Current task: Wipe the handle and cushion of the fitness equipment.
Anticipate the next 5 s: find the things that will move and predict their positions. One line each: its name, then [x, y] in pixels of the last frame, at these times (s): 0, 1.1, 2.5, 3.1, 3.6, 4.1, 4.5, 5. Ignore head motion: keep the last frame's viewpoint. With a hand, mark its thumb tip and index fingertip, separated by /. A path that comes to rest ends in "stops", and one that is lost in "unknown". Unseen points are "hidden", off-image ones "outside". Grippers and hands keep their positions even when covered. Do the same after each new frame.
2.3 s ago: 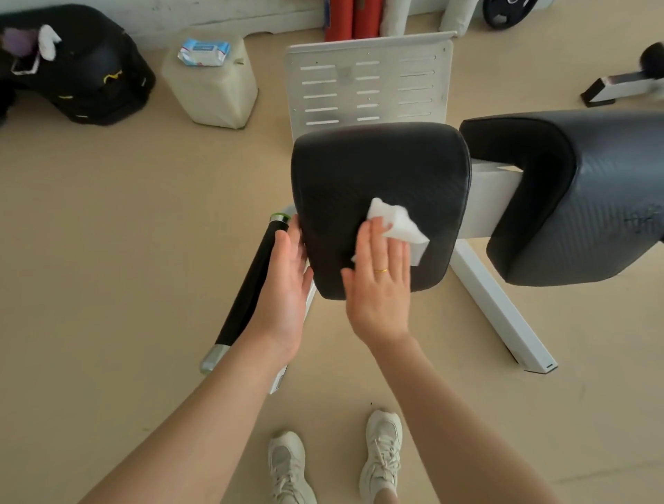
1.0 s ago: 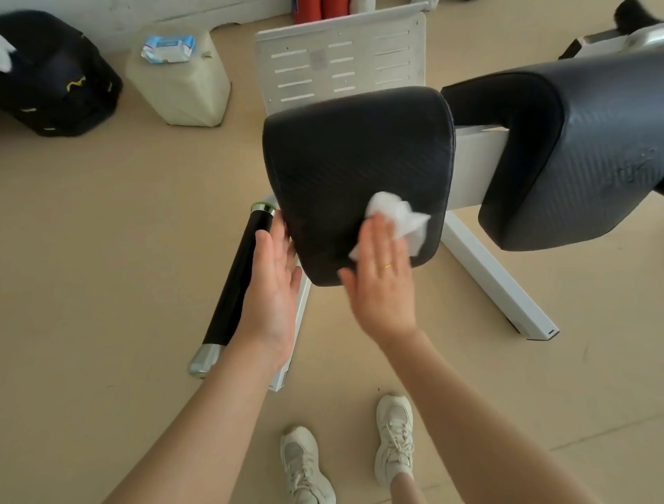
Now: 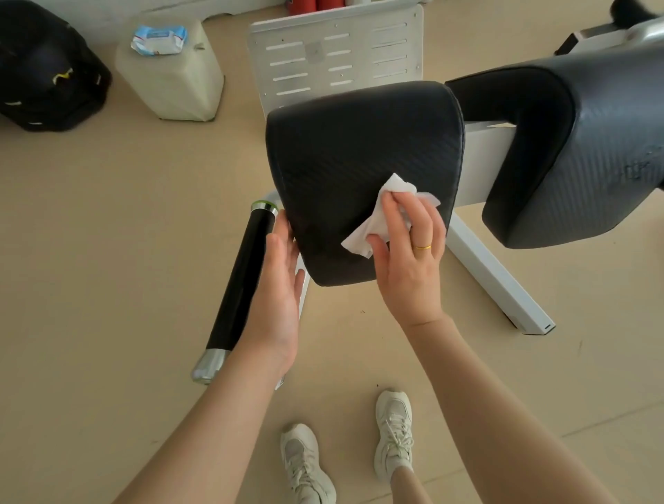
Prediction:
white wet wipe: [388, 214] [339, 263] [602, 152] outside [480, 50] [519, 57] [481, 63] [464, 74]
left hand: [280, 224]/[298, 195] [297, 230]/[317, 203] [495, 104]/[457, 6] [508, 28]/[479, 37] [511, 63]/[481, 70] [515, 62]/[477, 75] [528, 62]/[463, 73] [520, 71]/[476, 72]
right hand: [382, 224]/[391, 194] [310, 283]/[331, 247] [650, 127]/[611, 116] outside [477, 54]/[463, 71] [519, 58]/[500, 69] [479, 66]/[461, 76] [462, 90]/[448, 101]

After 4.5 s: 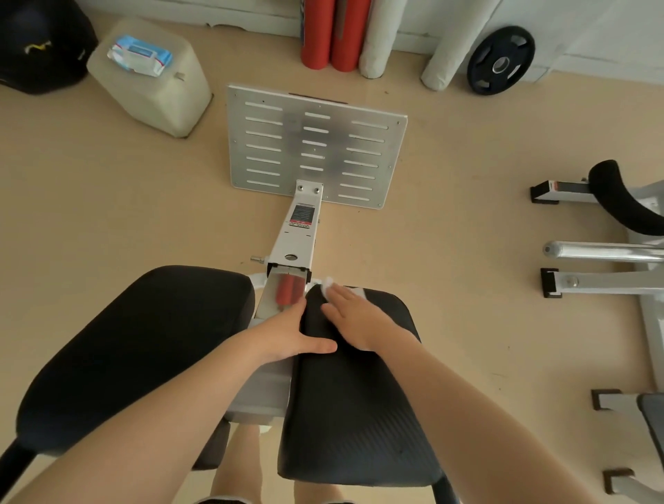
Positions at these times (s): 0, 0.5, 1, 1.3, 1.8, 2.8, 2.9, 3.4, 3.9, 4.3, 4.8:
white wet wipe: [340, 290] [324, 293] [344, 296] [362, 301] [322, 311] [371, 305] [334, 320] [397, 320] [375, 335] [382, 340] [394, 329]
left hand: [341, 343]/[321, 294] [332, 348]/[326, 304] [334, 354]/[322, 315] [335, 356]/[320, 318] [335, 363]/[320, 316] [336, 378]/[318, 336] [337, 380]/[316, 334] [338, 399]/[314, 335] [336, 400]/[321, 341] [335, 400]/[318, 345] [334, 398]/[313, 344]
right hand: [328, 302]/[328, 286] [305, 318]/[306, 306] [322, 313]/[328, 291] [355, 316]/[348, 293] [330, 328]/[316, 306] [367, 323]/[361, 306] [334, 345]/[322, 321] [403, 334]/[396, 324] [374, 345]/[358, 331] [388, 354]/[369, 340] [410, 353]/[380, 322]

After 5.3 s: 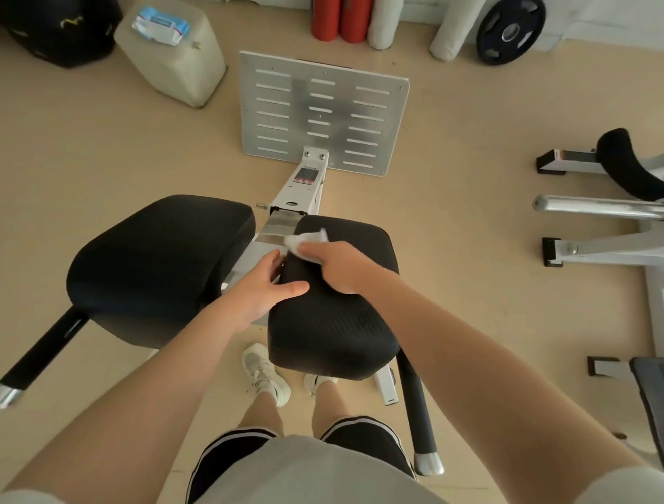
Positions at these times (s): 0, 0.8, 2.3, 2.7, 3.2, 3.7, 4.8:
white wet wipe: [305, 243] [388, 266] [396, 308] [303, 307] [300, 323] [396, 347] [289, 335]
left hand: [311, 280]/[290, 247] [270, 256]/[293, 261] [255, 307]/[278, 281] [233, 304]/[281, 292] [230, 316]/[282, 303] [243, 337]/[274, 307] [250, 351]/[278, 313]
right hand: [330, 266]/[305, 247] [398, 292]/[378, 255] [383, 357]/[392, 308] [279, 346]/[303, 310] [256, 348]/[288, 319] [354, 350]/[397, 339] [292, 355]/[286, 341]

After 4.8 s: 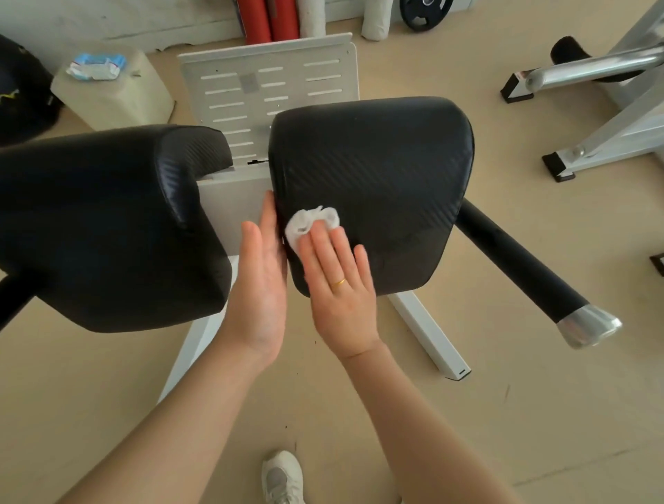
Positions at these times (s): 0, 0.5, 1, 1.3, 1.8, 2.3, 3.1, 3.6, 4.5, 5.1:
white wet wipe: [311, 224] [412, 215] [398, 220] [306, 269] [363, 258] [418, 266] [318, 217] [394, 238] [573, 273] [549, 203]
left hand: [256, 218]/[285, 188] [257, 217]/[282, 186] [255, 220]/[286, 188] [250, 223]/[288, 192] [259, 250]/[289, 217] [258, 251]/[287, 218] [283, 243]/[295, 220] [301, 245]/[282, 216] [444, 259]/[443, 269] [495, 211]/[459, 196]
right hand: [324, 261]/[309, 230] [424, 238]/[423, 223] [389, 240]/[385, 228] [298, 291]/[293, 277] [357, 276]/[350, 275] [425, 282]/[420, 276] [328, 218]/[316, 230] [400, 252]/[398, 248] [579, 257]/[583, 254] [542, 184]/[530, 190]

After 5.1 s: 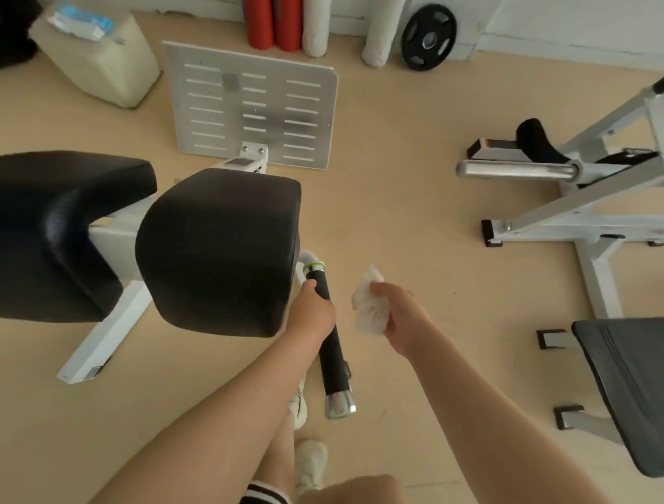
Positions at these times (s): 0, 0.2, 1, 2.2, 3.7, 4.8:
white wet wipe: [369, 302] [358, 292] [317, 264] [331, 339] [332, 320] [357, 389]
left hand: [325, 299]/[315, 276] [324, 303]/[312, 281] [329, 328]/[317, 309] [313, 339]/[318, 323] [297, 335]/[306, 324] [322, 342]/[315, 318]
right hand: [370, 287]/[360, 289] [364, 279]/[358, 294] [328, 262]/[321, 260] [326, 352]/[332, 357] [328, 315]/[318, 307] [345, 384]/[343, 380]

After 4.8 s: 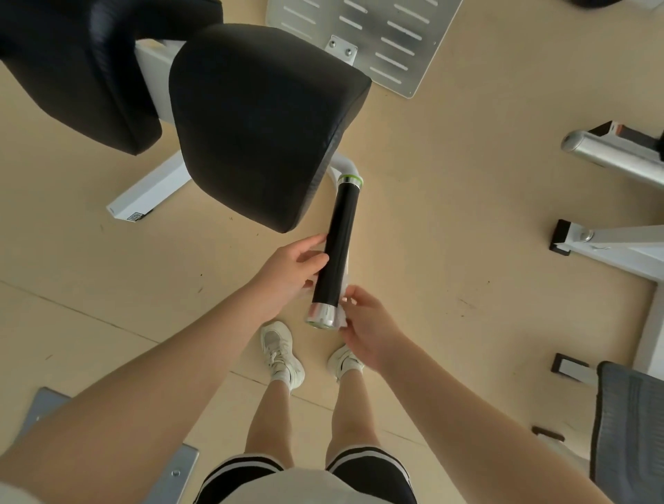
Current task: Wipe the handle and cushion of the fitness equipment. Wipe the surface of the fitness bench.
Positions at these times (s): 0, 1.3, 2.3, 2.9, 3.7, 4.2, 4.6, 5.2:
white wet wipe: [343, 313] [345, 264] outside outside outside outside outside outside
left hand: [326, 254]/[329, 230] [323, 254]/[333, 241] outside outside outside outside outside outside
right hand: [334, 304]/[333, 299] [361, 269]/[351, 256] outside outside outside outside outside outside

